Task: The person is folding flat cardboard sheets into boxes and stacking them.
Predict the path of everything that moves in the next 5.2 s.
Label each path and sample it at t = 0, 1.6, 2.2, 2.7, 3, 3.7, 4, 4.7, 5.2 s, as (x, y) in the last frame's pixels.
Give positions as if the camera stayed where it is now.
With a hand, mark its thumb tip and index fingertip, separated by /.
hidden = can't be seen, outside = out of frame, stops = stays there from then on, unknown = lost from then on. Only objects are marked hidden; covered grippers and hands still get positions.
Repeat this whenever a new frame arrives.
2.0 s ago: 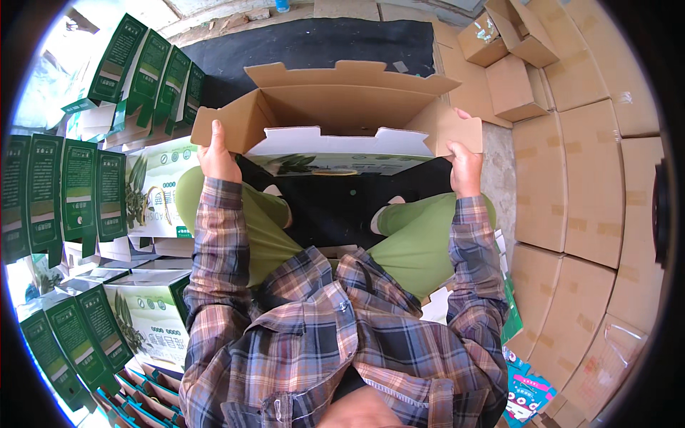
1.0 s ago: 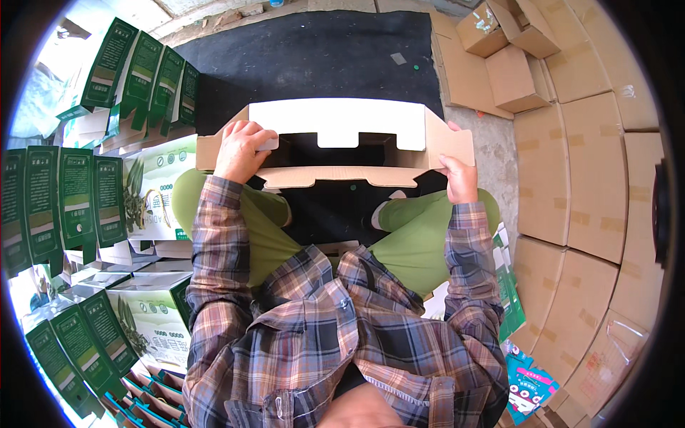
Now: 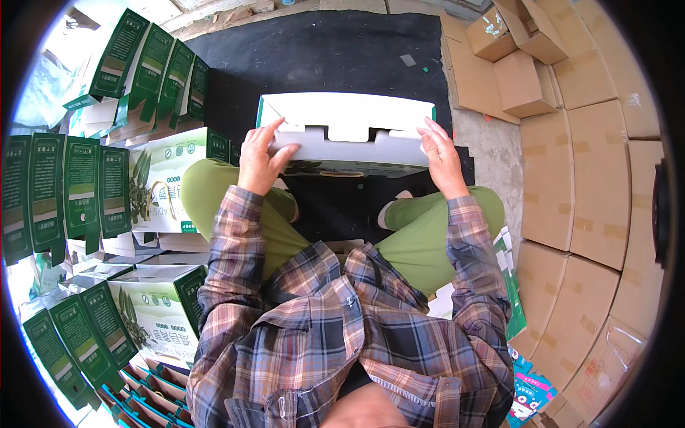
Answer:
green and white radish gift box: (347, 134) (352, 132) (356, 117) (355, 133) (356, 130) (352, 126) stops
left hand: (297, 150)/(286, 114) (258, 109)/(274, 116) (245, 108)/(263, 107) (271, 122)/(274, 124) (287, 128)/(278, 113) (293, 125)/(287, 111) (292, 128)/(289, 109) (311, 155)/(322, 121) (329, 157)/(333, 121)
right hand: (419, 137)/(420, 124) (435, 131)/(423, 140) (457, 122)/(444, 122) (433, 136)/(423, 136) (438, 131)/(428, 133) (422, 124)/(419, 120) (408, 153)/(415, 123) (406, 163)/(405, 127) (404, 161)/(409, 125)

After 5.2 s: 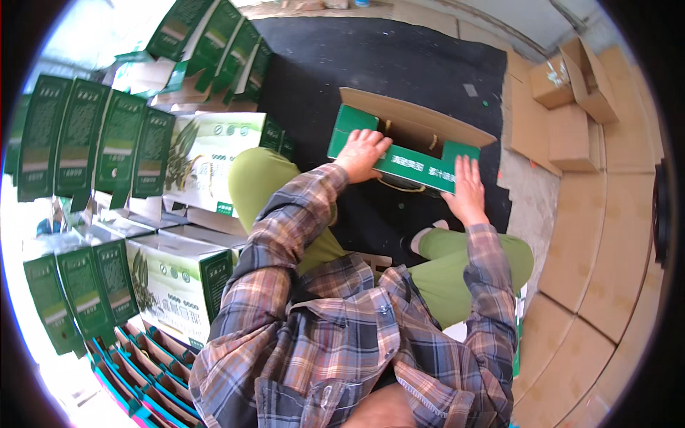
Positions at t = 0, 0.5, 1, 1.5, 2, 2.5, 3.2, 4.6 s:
green and white radish gift box: (407, 144) (396, 81) (186, 121) (198, 158) (188, 155) (195, 151) stops
green and white radish gift box: hidden hidden hidden hidden (480, 345) (462, 348) (477, 342) (421, 165)
left hand: (380, 170)/(391, 136) (372, 120)/(343, 86) (165, 171)/(173, 149) (177, 194)/(185, 177) (166, 193)/(150, 201) (306, 128)/(309, 112) (332, 157)/(338, 145) (324, 115)/(321, 107)
right hand: (449, 189)/(461, 155) (518, 197)/(523, 184) (531, 211)/(535, 203) (509, 254)/(510, 251) (437, 322)/(436, 325) (421, 339)/(417, 340) (457, 333)/(453, 326) (521, 169)/(505, 170)

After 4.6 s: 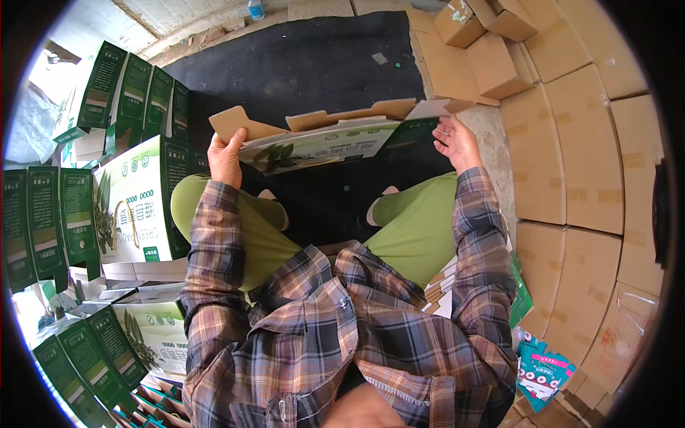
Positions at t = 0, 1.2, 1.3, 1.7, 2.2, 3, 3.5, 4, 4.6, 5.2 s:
green and white radish gift box: (332, 139) (323, 126) (328, 124) (330, 136) (325, 138) (325, 131) (324, 131) (328, 141) (336, 100) (337, 133)
left hand: (239, 127)/(235, 121) (209, 128)/(183, 127) (212, 127)/(178, 114) (258, 129)/(250, 107) (275, 160)/(267, 134) (274, 142)/(261, 110) (295, 160)/(289, 135) (230, 122)/(223, 117) (223, 123)/(234, 114) (256, 143)/(261, 141)
right hand: (455, 110)/(440, 117) (430, 131)/(437, 99) (431, 135)/(440, 103) (430, 142)/(433, 118) (402, 142)/(404, 113) (396, 129)/(395, 111) (386, 157)/(383, 126) (429, 110)/(422, 111) (451, 107)/(433, 110) (414, 144)/(411, 141)

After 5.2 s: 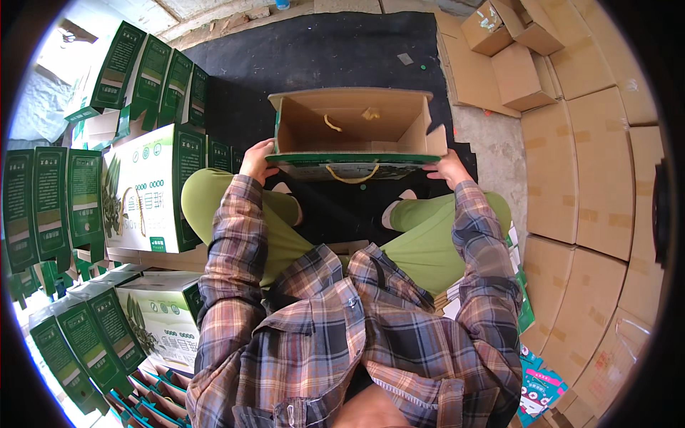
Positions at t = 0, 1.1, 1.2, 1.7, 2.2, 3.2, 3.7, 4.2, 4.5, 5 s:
green and white radish gift box: (150, 190) (150, 190) (150, 190) (150, 190) (150, 190) (150, 190) (150, 190) (150, 190) (150, 190) (208, 194)
green and white radish gift box: (353, 134) (353, 138) (349, 140) (351, 140) (351, 142) (101, 131) (115, 198) (122, 201) (122, 201) (132, 198)
green and white radish gift box: (217, 153) (217, 153) (217, 153) (217, 153) (217, 153) (217, 153) (217, 153) (217, 153) (217, 153) (225, 188)
green and white radish gift box: (237, 159) (237, 159) (237, 159) (237, 159) (237, 159) hidden hidden hidden (227, 181) (222, 182)
left hand: (272, 138)/(276, 136) (291, 144)/(281, 123) (292, 148)/(288, 125) (307, 169)/(312, 132) (326, 177)/(326, 142) (65, 214)/(70, 180) (108, 248)/(108, 233) (197, 201)/(193, 187) (250, 181)/(241, 171) (245, 180)/(237, 174)
right hand: (428, 149)/(425, 146) (416, 144)/(422, 123) (410, 159)/(413, 129) (408, 168)/(404, 134) (405, 172)/(406, 132) (443, 132)/(443, 118) unknown

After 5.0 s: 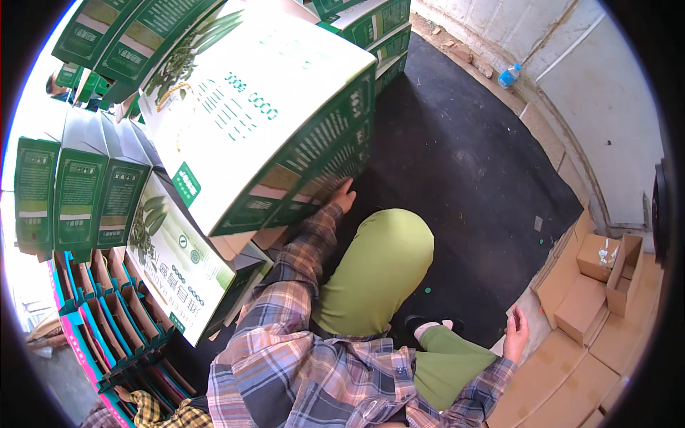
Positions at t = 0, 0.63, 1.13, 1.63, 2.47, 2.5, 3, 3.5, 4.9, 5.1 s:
green and white radish gift box: (321, 177) (255, 123) (236, 106) (253, 104) stops
green and white radish gift box: (257, 118) (199, 82) (189, 70) (214, 65) stops
green and white radish gift box: hidden hidden hidden hidden (400, 422) (400, 422) (399, 411) (417, 419) (496, 290) (482, 280)
green and white radish gift box: (334, 180) (285, 137) (275, 123) stops
green and white radish gift box: (345, 182) (304, 143) (290, 138) (291, 145) stops
left hand: (355, 189)/(351, 175) (310, 148)/(304, 136) (309, 145)/(290, 128) (372, 171)/(374, 159) (416, 261)/(429, 256) (417, 259)/(430, 253) (408, 248)/(419, 241) (415, 257)/(425, 248) (448, 195)/(450, 186) (441, 218)/(447, 208)
right hand: (511, 315)/(518, 305) (503, 316)/(510, 306) (511, 318)/(518, 309) (534, 337)/(540, 328) (371, 396)/(369, 398) (368, 391)/(365, 392) (360, 402)/(359, 396) (403, 410)/(401, 405) (535, 313)/(531, 311) (529, 303)/(557, 315)

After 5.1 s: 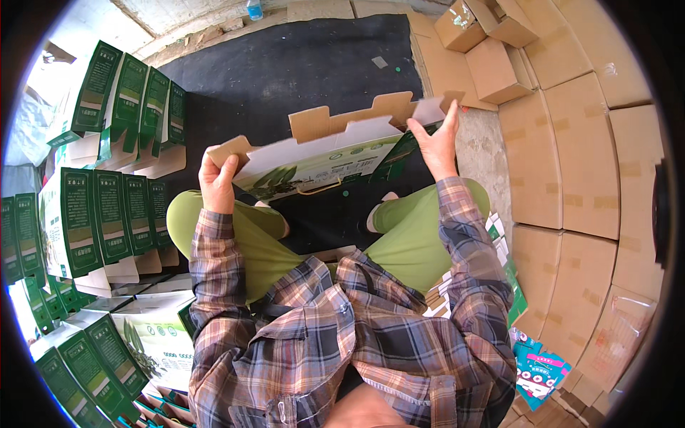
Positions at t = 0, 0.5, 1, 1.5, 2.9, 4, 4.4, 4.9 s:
green and white radish gift box: (332, 150) (328, 141) (324, 132) (326, 144) (320, 141) (323, 130) (320, 134) (321, 137)
left hand: (233, 153)/(230, 144) (206, 145)/(204, 135) (210, 144)/(191, 109) (255, 153)/(260, 142) (291, 172)/(284, 140) (221, 138)/(237, 132) (230, 142)/(246, 145) (239, 148)/(244, 149)
right hand: (412, 118)/(456, 99) (443, 133)/(464, 101) (437, 142)/(443, 111) (443, 146)/(444, 117) (374, 163)/(374, 122) (420, 115)/(405, 123) (412, 122)/(404, 122) (399, 145)/(397, 145)

